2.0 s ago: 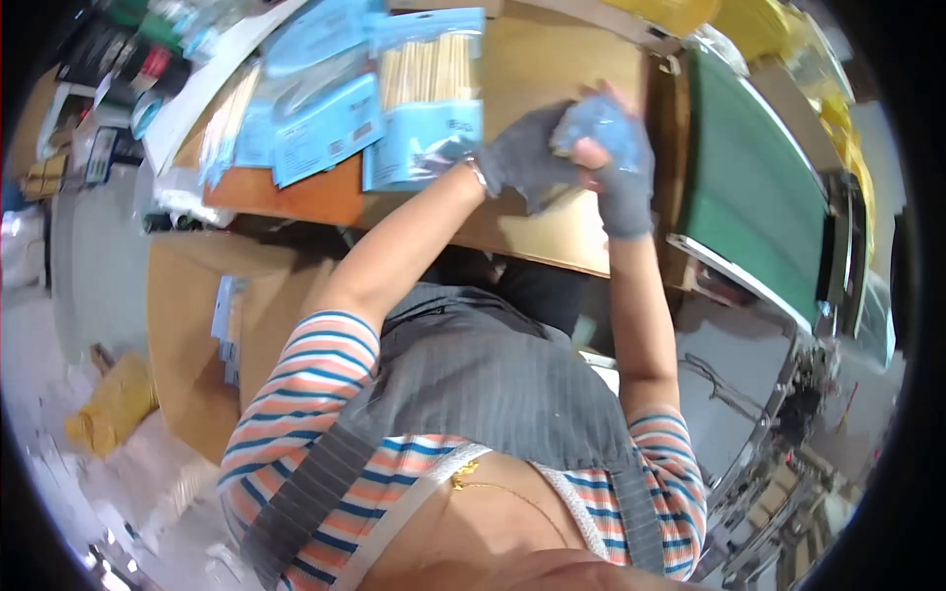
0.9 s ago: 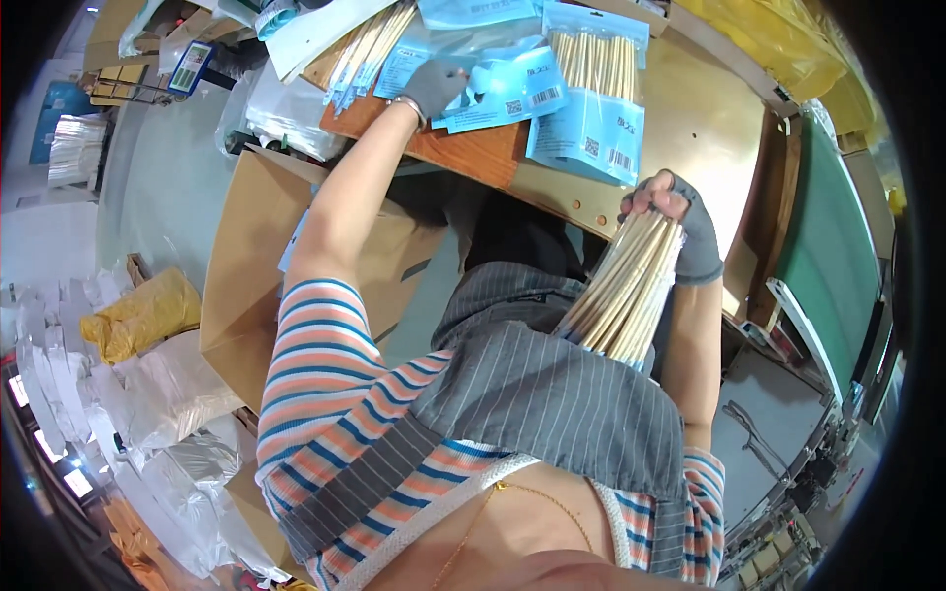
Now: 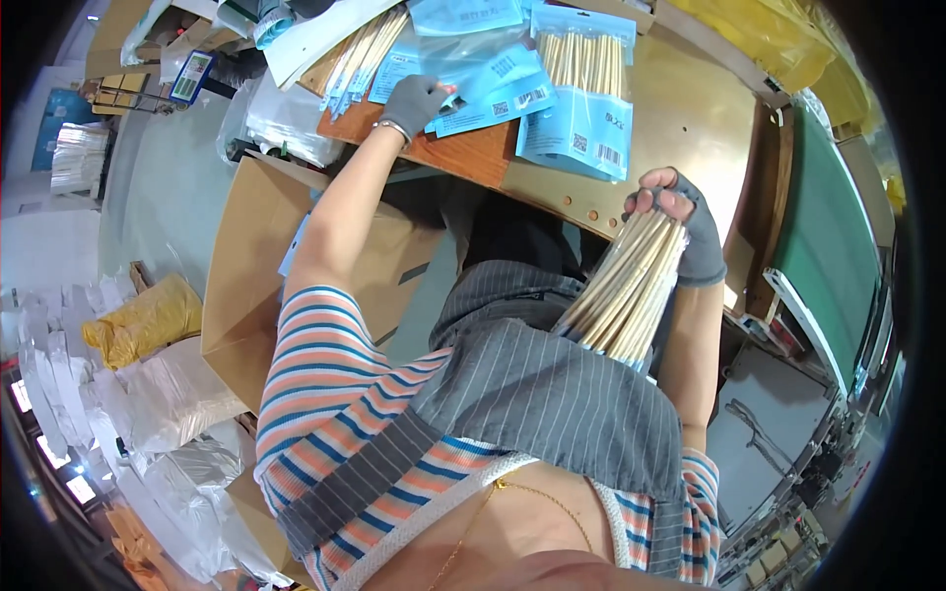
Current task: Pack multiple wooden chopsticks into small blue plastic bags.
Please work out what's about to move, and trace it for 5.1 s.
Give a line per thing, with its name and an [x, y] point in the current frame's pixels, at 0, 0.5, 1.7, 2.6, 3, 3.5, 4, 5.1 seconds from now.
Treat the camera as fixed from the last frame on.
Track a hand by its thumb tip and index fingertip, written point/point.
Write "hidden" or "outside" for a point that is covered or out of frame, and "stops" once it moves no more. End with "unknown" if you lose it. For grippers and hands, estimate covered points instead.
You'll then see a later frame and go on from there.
bundle of wrapped wooden chopsticks: [627, 284] [592, 262] hidden [625, 214] [404, 181] hidden hidden hidden
small blue plastic bag: [482, 68] [599, 117] [629, 71] [613, 237] [400, 263] [293, 336] hidden hidden
stack of blue chopstick packs: [578, 95] [578, 95] [578, 95] [594, 239] [381, 280] [302, 328] hidden hidden
left hand: [457, 92]/[438, 100] [575, 153]/[564, 149] [581, 54]/[584, 38] [585, 223]/[593, 242] [349, 278]/[390, 251] [289, 356]/[285, 356] [580, 163]/[583, 147] [636, 133]/[630, 106]
right hand: [670, 195]/[645, 180] [589, 170]/[571, 147] [669, 105]/[668, 100] [649, 274]/[634, 263] [520, 285]/[518, 213] [584, 198]/[573, 180] [611, 251]/[638, 224] [588, 265]/[612, 220]

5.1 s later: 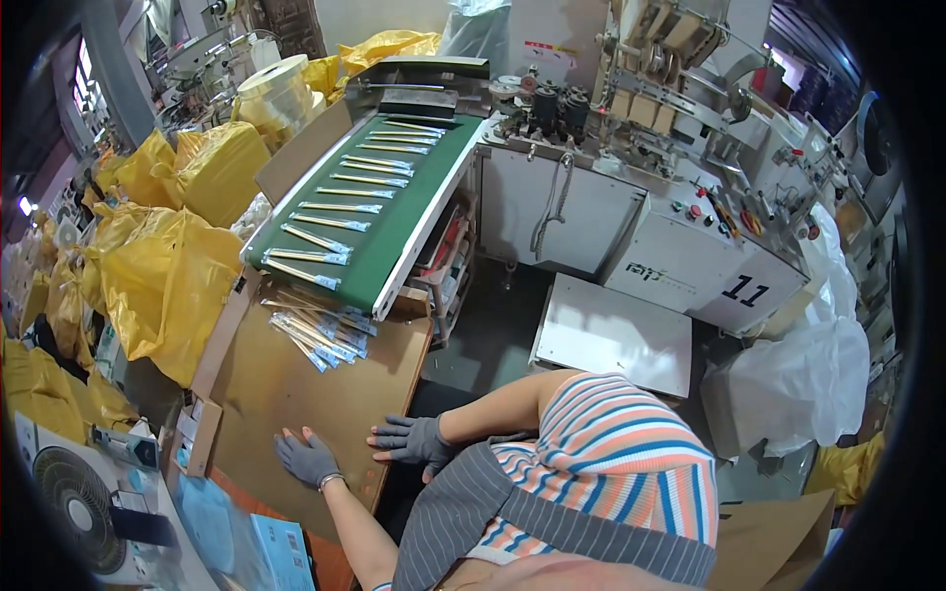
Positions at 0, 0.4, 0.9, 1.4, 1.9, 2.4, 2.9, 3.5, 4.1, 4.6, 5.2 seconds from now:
pile of wrapped wooden chopsticks: [319, 328] [319, 328] [319, 328] [319, 328] [319, 328] [319, 328] [318, 327] [292, 402] stops
loose bunch of wrapped wooden chopsticks: hidden hidden hidden hidden hidden hidden hidden [341, 201] [341, 201] [341, 201] [330, 223]
right hand: [420, 472]/[377, 457] [433, 482]/[376, 451] [432, 481]/[374, 452] [431, 487]/[374, 452] [431, 488]/[375, 452] [430, 477]/[377, 448] [305, 337]/[316, 298] [380, 412]/[364, 383] unknown

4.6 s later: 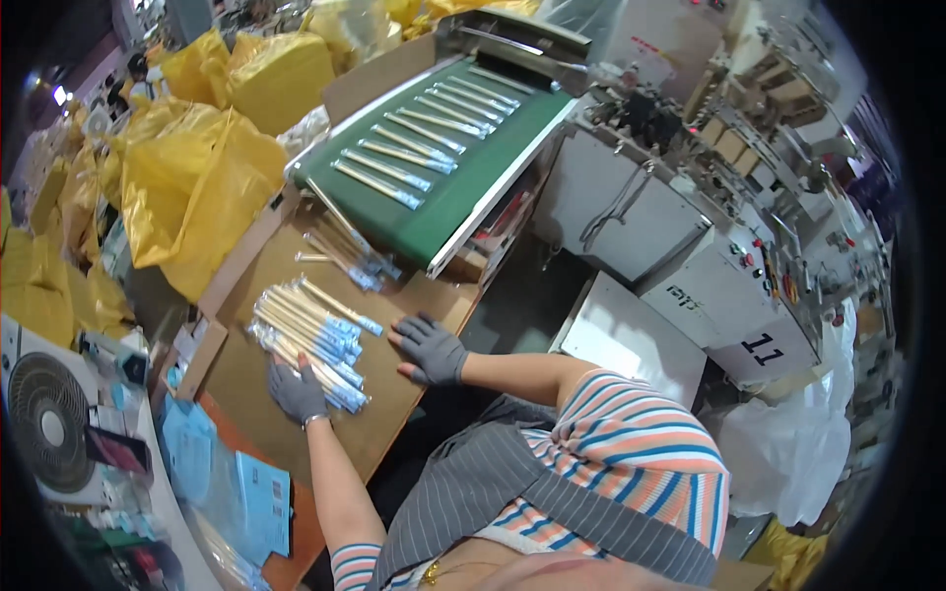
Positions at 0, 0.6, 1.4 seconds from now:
loose bunch of wrapped wooden chopsticks: [414, 148] [396, 160] [326, 264]
left hand: [300, 358]/[274, 356] [301, 371]/[275, 366] [307, 334]/[286, 335]
right hand: [403, 369]/[394, 335] [429, 154]/[441, 125] [316, 261]/[323, 232]

